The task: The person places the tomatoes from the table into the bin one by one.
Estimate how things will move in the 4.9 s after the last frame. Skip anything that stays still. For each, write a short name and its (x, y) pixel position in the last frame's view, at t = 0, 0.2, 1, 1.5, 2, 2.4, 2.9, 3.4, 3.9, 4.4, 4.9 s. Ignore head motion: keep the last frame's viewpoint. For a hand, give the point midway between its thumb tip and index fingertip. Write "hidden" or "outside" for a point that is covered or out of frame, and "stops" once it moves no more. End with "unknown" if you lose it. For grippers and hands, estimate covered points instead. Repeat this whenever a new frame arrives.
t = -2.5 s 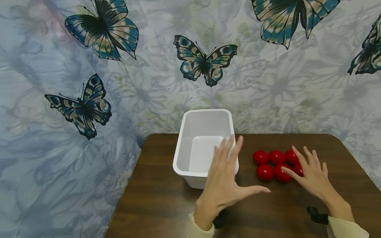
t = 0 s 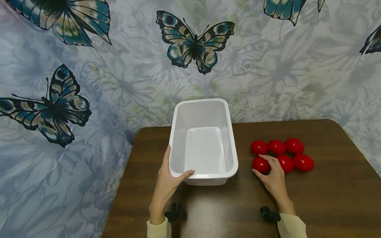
red tomato: (261, 165) (260, 165) (251, 127) (210, 119) (210, 121) (209, 122) (201, 146) stops
right hand: (257, 164) (258, 165) (249, 123) (211, 114) (211, 117) (210, 118) (212, 115) (216, 117) (272, 126) (260, 139) (253, 147)

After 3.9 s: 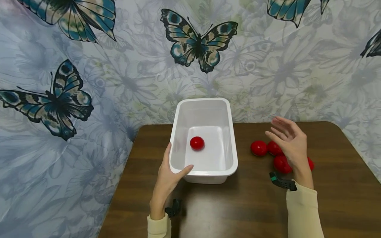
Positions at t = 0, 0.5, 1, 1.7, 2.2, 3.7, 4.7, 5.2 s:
red tomato: (258, 148) (258, 148) (256, 149) (256, 149) (262, 135) (222, 118) (238, 138) (238, 138)
right hand: (272, 126) (260, 139) (253, 147) (253, 146) (258, 131) (213, 116) (220, 118) (285, 135)

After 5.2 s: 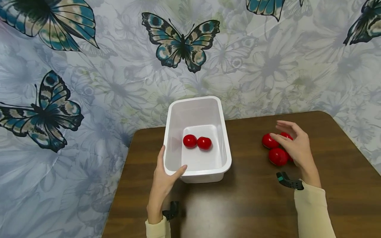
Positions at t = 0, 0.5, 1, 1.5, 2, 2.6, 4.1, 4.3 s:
red tomato: (278, 157) (276, 157) (276, 157) (275, 158) (275, 148) (220, 110) (209, 166) (209, 166)
right hand: (275, 129) (274, 154) (274, 155) (272, 156) (273, 144) (218, 109) (205, 116) (207, 116)

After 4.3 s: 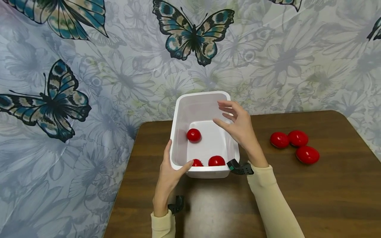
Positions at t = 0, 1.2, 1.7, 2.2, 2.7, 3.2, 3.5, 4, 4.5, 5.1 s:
red tomato: (279, 140) (279, 140) (277, 140) (278, 140) (282, 124) (216, 98) (199, 108) (202, 144) stops
right hand: (217, 112) (281, 128) (276, 139) (276, 139) (280, 122) (217, 97) (203, 106) (203, 110) (204, 111) (244, 118)

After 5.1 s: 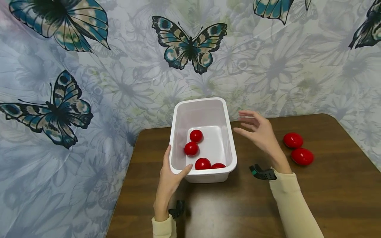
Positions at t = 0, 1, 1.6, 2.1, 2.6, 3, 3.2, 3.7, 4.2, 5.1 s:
red tomato: (302, 157) (301, 156) (302, 157) (301, 154) (281, 114) (222, 109) (211, 111) (205, 114) (201, 141) (201, 141)
right hand: (239, 121) (299, 153) (299, 155) (298, 150) (278, 112) (222, 107) (211, 108) (206, 112) (207, 112) (269, 120)

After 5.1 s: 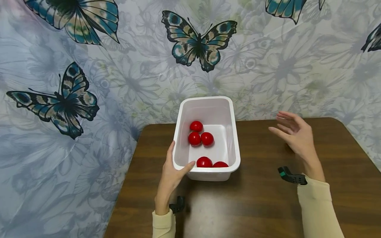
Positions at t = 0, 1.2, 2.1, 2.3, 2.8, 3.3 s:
red tomato: hidden (296, 143) (278, 115) (233, 104) (211, 105) (206, 121)
right hand: (276, 121) (297, 141) (279, 111) (236, 102) (210, 102) (209, 103)

